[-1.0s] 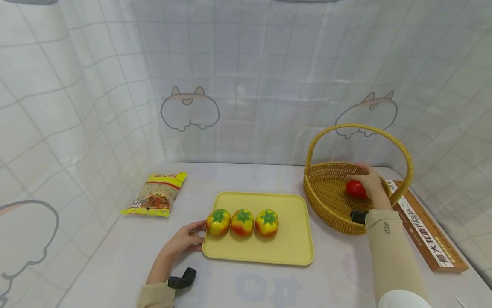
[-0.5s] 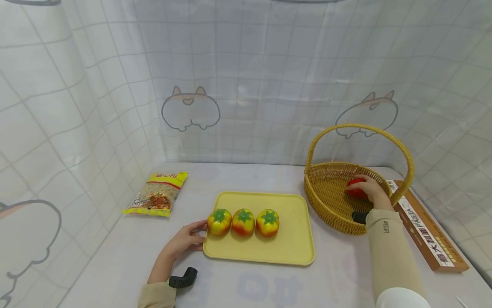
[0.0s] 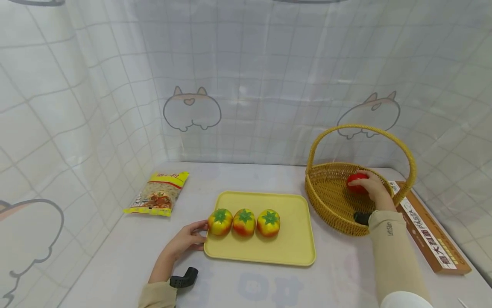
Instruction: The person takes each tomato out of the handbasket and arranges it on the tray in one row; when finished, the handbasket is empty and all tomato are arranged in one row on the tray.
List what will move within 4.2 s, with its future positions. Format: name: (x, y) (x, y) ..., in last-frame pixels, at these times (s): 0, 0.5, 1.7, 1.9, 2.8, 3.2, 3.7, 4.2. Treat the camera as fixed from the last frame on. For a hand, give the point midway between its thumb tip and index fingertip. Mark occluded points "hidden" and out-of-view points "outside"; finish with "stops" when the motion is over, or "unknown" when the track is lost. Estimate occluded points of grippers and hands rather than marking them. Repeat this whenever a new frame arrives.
red and yellow tomato: (356, 180) (353, 170) (340, 160) (338, 164) (311, 188) (302, 206) (296, 221) (294, 222)

